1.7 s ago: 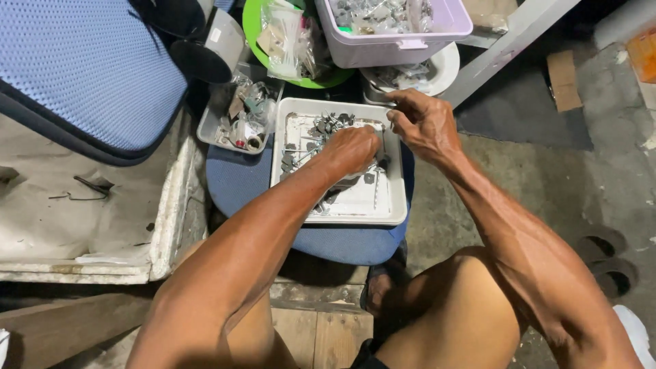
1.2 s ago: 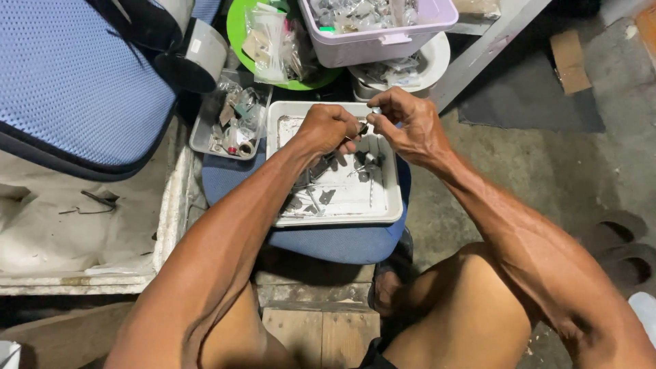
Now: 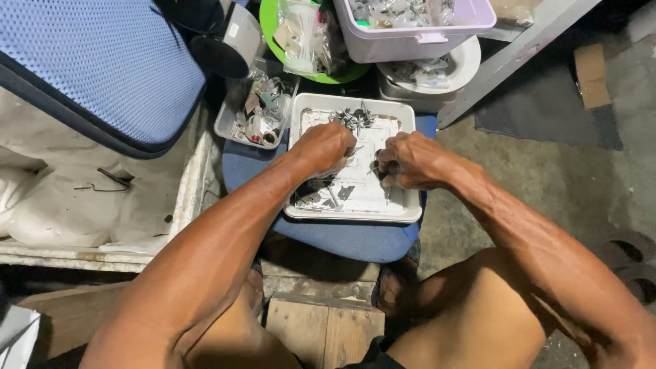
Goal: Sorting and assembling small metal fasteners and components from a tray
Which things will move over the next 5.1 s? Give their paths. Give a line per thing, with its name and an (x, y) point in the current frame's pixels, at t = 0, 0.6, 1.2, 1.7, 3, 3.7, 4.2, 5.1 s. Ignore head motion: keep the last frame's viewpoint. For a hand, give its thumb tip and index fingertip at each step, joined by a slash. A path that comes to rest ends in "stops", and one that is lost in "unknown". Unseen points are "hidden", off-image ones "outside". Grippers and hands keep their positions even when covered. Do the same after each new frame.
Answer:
left hand: (342, 162)/(346, 159) (360, 150)/(365, 146) (364, 153)/(367, 149) (363, 149)/(369, 147) (341, 167)/(342, 164) (331, 119)/(329, 115) (326, 124)/(328, 115) (350, 135)/(354, 132)
right hand: (387, 183)/(387, 174) (384, 133)/(383, 140) (379, 134)/(376, 139) (376, 138)/(373, 142) (378, 151)/(378, 144) (347, 169)/(340, 165) (353, 173)/(353, 166) (373, 129)/(369, 122)

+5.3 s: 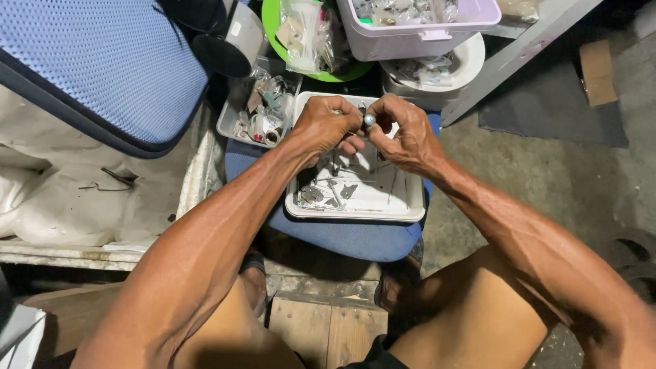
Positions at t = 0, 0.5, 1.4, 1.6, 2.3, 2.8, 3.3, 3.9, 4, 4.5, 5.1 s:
metal roofing nail: hidden hidden (364, 136) (364, 130) (348, 135) hidden hidden hidden hidden hidden hidden
left hand: (359, 124)/(361, 120) (350, 131)/(353, 129) (318, 160)/(326, 159) (325, 145)/(330, 141) (339, 134)/(342, 135) (323, 147)/(323, 147) (301, 162)/(303, 165) (320, 158)/(323, 161) (323, 149)/(322, 149) (330, 152)/(332, 152) (340, 149)/(344, 147)
right hand: (373, 125)/(369, 118) (369, 125)/(368, 116) (365, 149)/(368, 143) (360, 143)/(364, 135) (355, 136)/(345, 125) (367, 126)/(365, 103) (345, 155)/(346, 151) (358, 158)/(349, 154) (359, 159)/(349, 155) (355, 157)/(348, 156) (345, 152)/(340, 134)

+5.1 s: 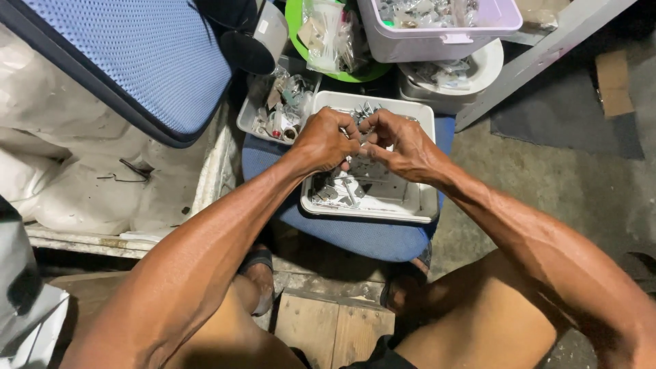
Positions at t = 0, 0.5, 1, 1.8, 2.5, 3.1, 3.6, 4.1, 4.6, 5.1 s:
metal roofing nail: hidden hidden hidden hidden hidden hidden hidden hidden (383, 138) (376, 152)
left hand: (357, 147)/(361, 146) (322, 140)/(324, 142) (322, 140)/(326, 143) (344, 139)/(351, 135) (355, 146)/(361, 139) (366, 147)/(371, 142) (325, 154)/(329, 157) (328, 148)/(331, 154) (324, 157)/(329, 161) (354, 149)/(358, 142)
right hand: (362, 150)/(358, 133) (364, 136)/(363, 135) (362, 158)/(360, 148) (392, 145)/(385, 136) (385, 147)/(378, 141) (379, 150)/(376, 133) (391, 132)/(388, 127) (358, 156)/(352, 147) (395, 140)/(391, 133) (387, 160)/(379, 156)

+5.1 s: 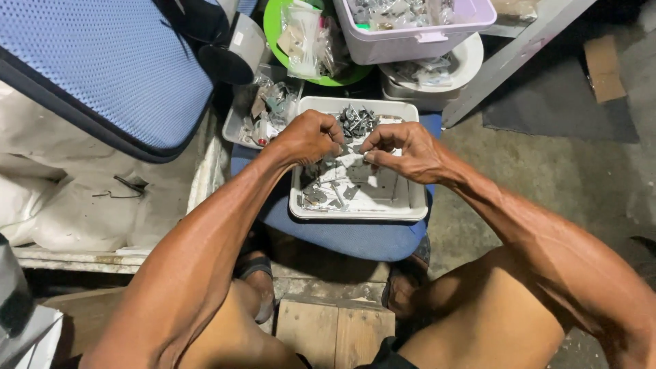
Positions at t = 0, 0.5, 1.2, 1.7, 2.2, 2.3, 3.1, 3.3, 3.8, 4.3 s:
metal roofing nail: (358, 152) (356, 151) (375, 122) hidden hidden hidden hidden hidden hidden hidden
small gray washer: hidden hidden hidden hidden hidden hidden (353, 126) (322, 110) (312, 117) (330, 125)
left hand: (338, 150)/(342, 143) (338, 148)/(344, 143) (346, 151)/(351, 148) (334, 134)/(330, 136) (333, 159)/(333, 154) (334, 160)/(332, 156) (349, 136)/(350, 129) (320, 110)/(323, 111) (306, 120)/(310, 117) (323, 130)/(327, 128)
right hand: (369, 158)/(361, 155) (365, 154)/(358, 151) (381, 122)/(378, 106) (391, 164)/(390, 151) (388, 161)/(376, 153) (387, 163)/(378, 156) (359, 129)/(360, 118) (338, 142)/(337, 139) (338, 149)/(336, 143) (354, 142)/(349, 138)

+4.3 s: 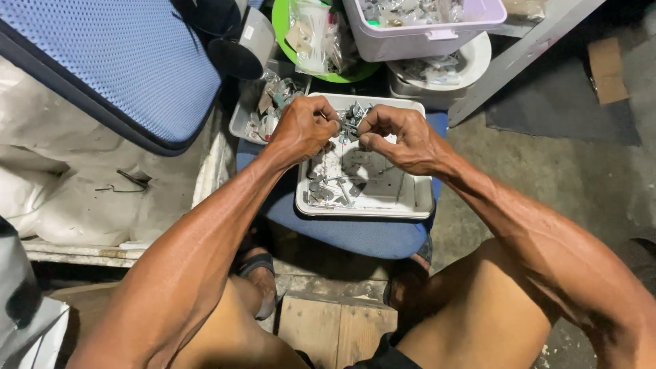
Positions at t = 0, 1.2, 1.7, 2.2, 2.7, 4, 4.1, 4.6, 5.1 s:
metal roofing nail: hidden hidden hidden hidden hidden (379, 149) (377, 148) (378, 129) hidden
left hand: (331, 126)/(335, 124) (332, 144)/(332, 145) (331, 138)/(330, 139) (343, 137)/(345, 136) (329, 139)/(336, 142) (360, 142)/(363, 144) (360, 139)/(362, 142) (371, 132)/(374, 134) (330, 150)/(331, 152)
right hand: (364, 138)/(358, 133) (393, 151)/(389, 143) (362, 151)/(365, 149) (352, 141)/(350, 137) (365, 203)/(349, 199) (389, 157)/(383, 156) (387, 155)/(381, 154) (377, 140)/(375, 129) (370, 149)/(365, 142)

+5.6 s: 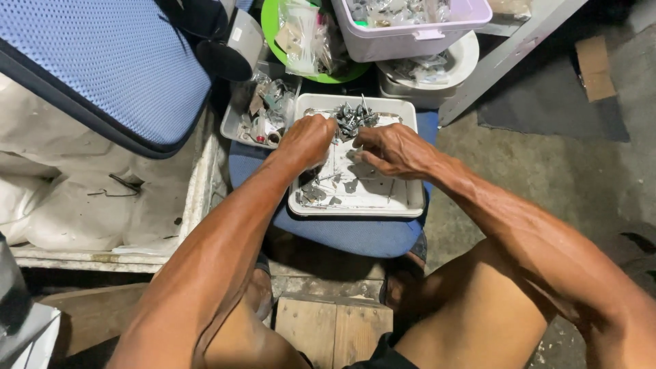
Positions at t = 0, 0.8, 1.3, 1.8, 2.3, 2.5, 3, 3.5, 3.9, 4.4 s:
metal roofing nail: hidden hidden hidden hidden hidden hidden (362, 151) (379, 149) (365, 141) (361, 140)
small gray washer: hidden (348, 103) (349, 111) (360, 120) hidden hidden hidden hidden hidden hidden
left hand: (320, 148)/(325, 143) (346, 106)/(346, 102) (346, 114)/(349, 107) (359, 121)/(366, 117) (319, 152)/(324, 149) (318, 158)/(319, 151) (309, 176)/(313, 175) (313, 167)/(316, 173) (340, 153)/(344, 145) (342, 153)/(344, 148)
right hand: (363, 156)/(358, 152) (371, 122)/(363, 115) (367, 129)/(359, 123) (365, 124)/(357, 117) (355, 156)/(349, 154) (330, 181)/(328, 178) (367, 160)/(365, 154) (381, 156)/(380, 150) (362, 147)/(360, 143) (360, 146)/(355, 141)

